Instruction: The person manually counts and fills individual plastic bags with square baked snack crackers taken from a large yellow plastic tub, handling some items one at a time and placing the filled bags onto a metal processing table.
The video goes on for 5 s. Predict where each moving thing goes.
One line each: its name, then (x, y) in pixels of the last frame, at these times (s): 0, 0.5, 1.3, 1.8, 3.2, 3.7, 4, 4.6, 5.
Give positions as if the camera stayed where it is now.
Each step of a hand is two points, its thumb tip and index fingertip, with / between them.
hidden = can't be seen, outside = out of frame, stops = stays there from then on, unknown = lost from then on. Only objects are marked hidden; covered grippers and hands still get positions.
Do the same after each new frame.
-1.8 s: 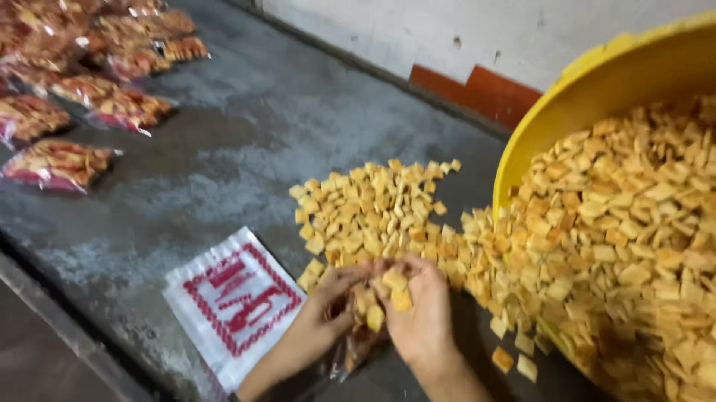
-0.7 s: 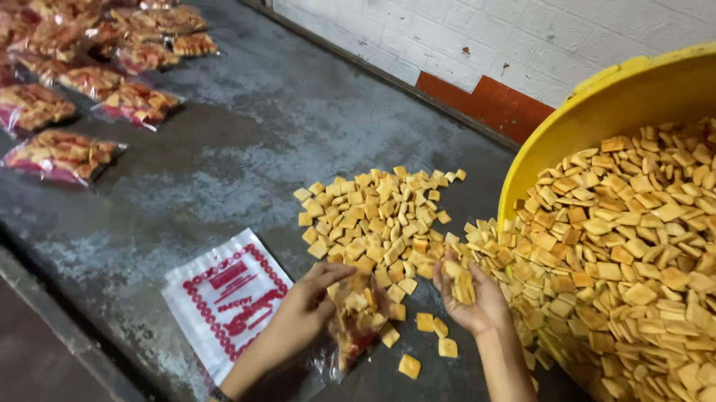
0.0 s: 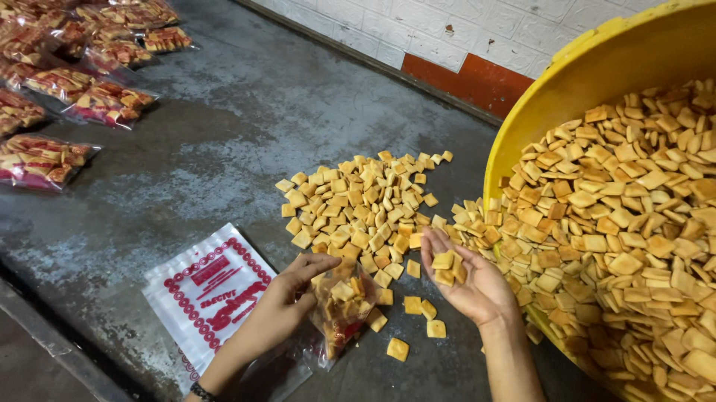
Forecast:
handful of square crackers: (447, 267) (434, 259) (438, 265) (437, 270) hidden hidden hidden hidden hidden
handful of square crackers: hidden hidden hidden hidden hidden hidden (424, 256) (448, 270) (433, 268)
right hand: (458, 251)/(435, 234) (444, 281)/(431, 237) (437, 252)/(433, 251) (449, 245)/(417, 233) (396, 261)/(386, 261) (395, 305)/(376, 277) (413, 260)/(422, 269) (481, 248)/(440, 229) (455, 250)/(425, 239)

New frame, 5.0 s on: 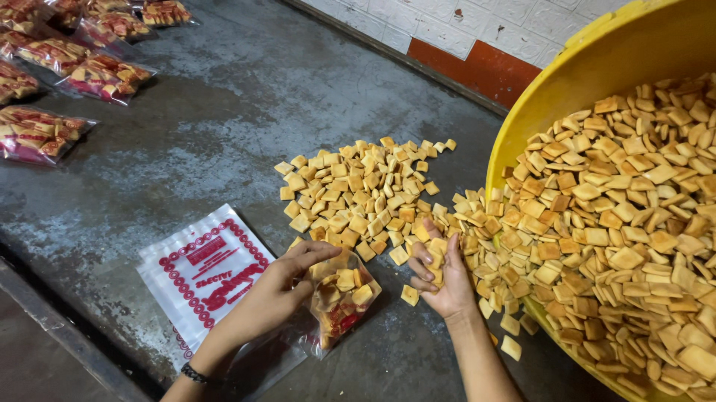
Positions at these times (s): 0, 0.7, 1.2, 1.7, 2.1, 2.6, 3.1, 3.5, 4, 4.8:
clear red-printed cracker bag: (340, 299) (338, 307) (323, 315) (306, 323) (362, 276) (361, 276) (353, 272) (362, 272) (353, 285) (341, 242)
handful of square crackers: (434, 257) (406, 263) (347, 286) hidden hidden hidden hidden hidden hidden hidden
left hand: (306, 287)/(345, 258) (309, 305)/(347, 259) (327, 307)/(354, 259) (303, 266)/(332, 230) (370, 314)/(369, 296) (370, 314)/(370, 314) (367, 327)/(373, 284) (358, 297)/(366, 285) (347, 282)/(359, 273) (318, 252)/(314, 258)
right hand: (457, 240)/(427, 227) (400, 254)/(387, 221) (351, 257)/(340, 247) (339, 276)/(335, 285) (453, 238)/(386, 226) (366, 273)/(373, 231) (376, 259)/(372, 254) (384, 253)/(378, 250) (420, 235)/(384, 257) (400, 248)/(388, 255)

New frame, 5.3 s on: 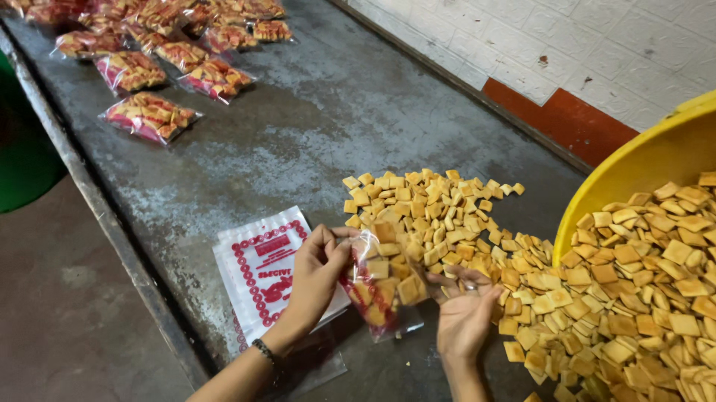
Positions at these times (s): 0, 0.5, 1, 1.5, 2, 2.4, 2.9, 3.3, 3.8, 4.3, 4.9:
clear red-printed cracker bag: (378, 281) (395, 292) (384, 250) (189, 91) stops
clear red-printed cracker bag: hidden hidden hidden hidden (283, 261) (283, 265) (295, 258) (282, 273) (310, 175) (305, 178) (345, 213)
left hand: (348, 250)/(330, 264) (362, 278)/(387, 284) (347, 254)/(355, 257) (297, 235)/(283, 217) (296, 319)/(282, 293) (282, 283)/(283, 286) (269, 226)/(275, 228) (297, 302)/(282, 298) (313, 178)/(319, 173) (329, 207)/(332, 205) (357, 234)/(346, 238)
right hand: (501, 296)/(466, 280) (416, 297)/(414, 272) (418, 284)/(392, 277) (427, 281)/(398, 271) (433, 277)/(406, 266) (435, 277)/(409, 263) (447, 274)/(415, 261) (462, 277)/(431, 261) (383, 309)/(376, 296) (349, 286)/(349, 267) (396, 293)/(404, 289)

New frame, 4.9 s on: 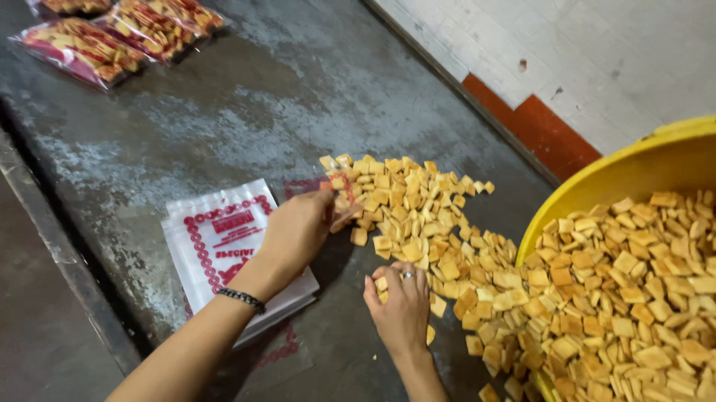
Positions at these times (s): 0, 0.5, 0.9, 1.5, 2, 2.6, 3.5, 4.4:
clear red-printed cracker bag: (328, 199) (319, 194) (322, 193) (334, 200) (342, 270) (343, 248) (351, 243) (354, 252)
handful of square crackers: (386, 288) (429, 285) (469, 282) (446, 290) (407, 304) hidden hidden hidden
handful of square crackers: hidden hidden hidden hidden hidden hidden (447, 305) (425, 316)
left hand: (337, 223)/(325, 226) (333, 225)/(337, 221) (337, 227)/(343, 217) (334, 242)/(367, 222) (375, 303)/(398, 286) (359, 277)/(378, 283) (351, 279)/(379, 274) (360, 281)/(381, 272)
right hand: (371, 287)/(379, 283) (413, 275)/(419, 278) (483, 270)/(478, 244) (458, 272)/(432, 250) (427, 293)/(401, 275) (405, 325)/(440, 287) (469, 293)/(443, 277) (412, 324)/(414, 319)

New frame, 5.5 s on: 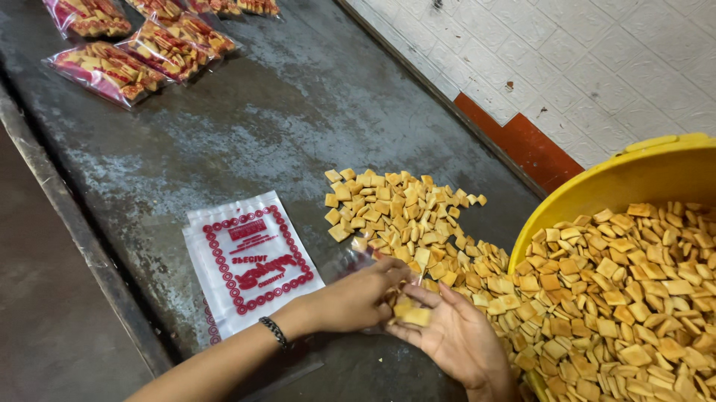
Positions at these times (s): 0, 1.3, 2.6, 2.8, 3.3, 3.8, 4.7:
clear red-printed cracker bag: (378, 277) (370, 278) (371, 281) (371, 281) (365, 271) stops
handful of square crackers: hidden (445, 281) (443, 276) (450, 279) (428, 284) (407, 289) (437, 300)
left hand: (386, 318)/(417, 289) (377, 260)/(381, 241) (359, 269)/(378, 247) (360, 267)/(379, 247) (353, 257)/(374, 237) stops
right hand: (438, 290)/(403, 288) (456, 275)/(451, 257) (435, 280)/(444, 264) (447, 279)/(447, 267) (381, 301)/(389, 283) (396, 291)/(405, 283) (433, 277)/(426, 288)

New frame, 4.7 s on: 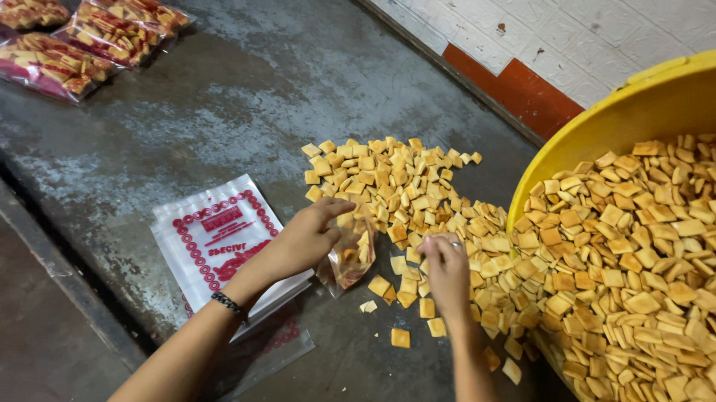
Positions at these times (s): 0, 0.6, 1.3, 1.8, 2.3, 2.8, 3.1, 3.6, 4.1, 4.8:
clear red-printed cracker bag: (349, 252) (352, 251) (355, 251) (353, 250) (354, 252) (353, 252) (355, 254) (362, 259) (369, 281) (362, 299)
handful of square crackers: (432, 270) (453, 274) (433, 290) (406, 295) (422, 279) (417, 286) (426, 302) (390, 342) (440, 332) hidden
left hand: (334, 238)/(355, 213) (339, 236)/(359, 211) (338, 237)/(363, 213) (338, 237)/(361, 213) (340, 238)/(361, 214) (342, 237)/(362, 213) (339, 238)/(364, 214) (361, 250)/(376, 223) (356, 273)/(399, 250) (372, 282)/(403, 259)
right hand: (425, 246)/(420, 259) (451, 257)/(443, 251) (423, 277)/(415, 270) (402, 288)/(385, 282) (432, 277)/(401, 248) (426, 285)/(397, 255) (423, 285)/(413, 297) (385, 363)/(381, 351) (420, 346)/(423, 351) (373, 245)/(369, 252)

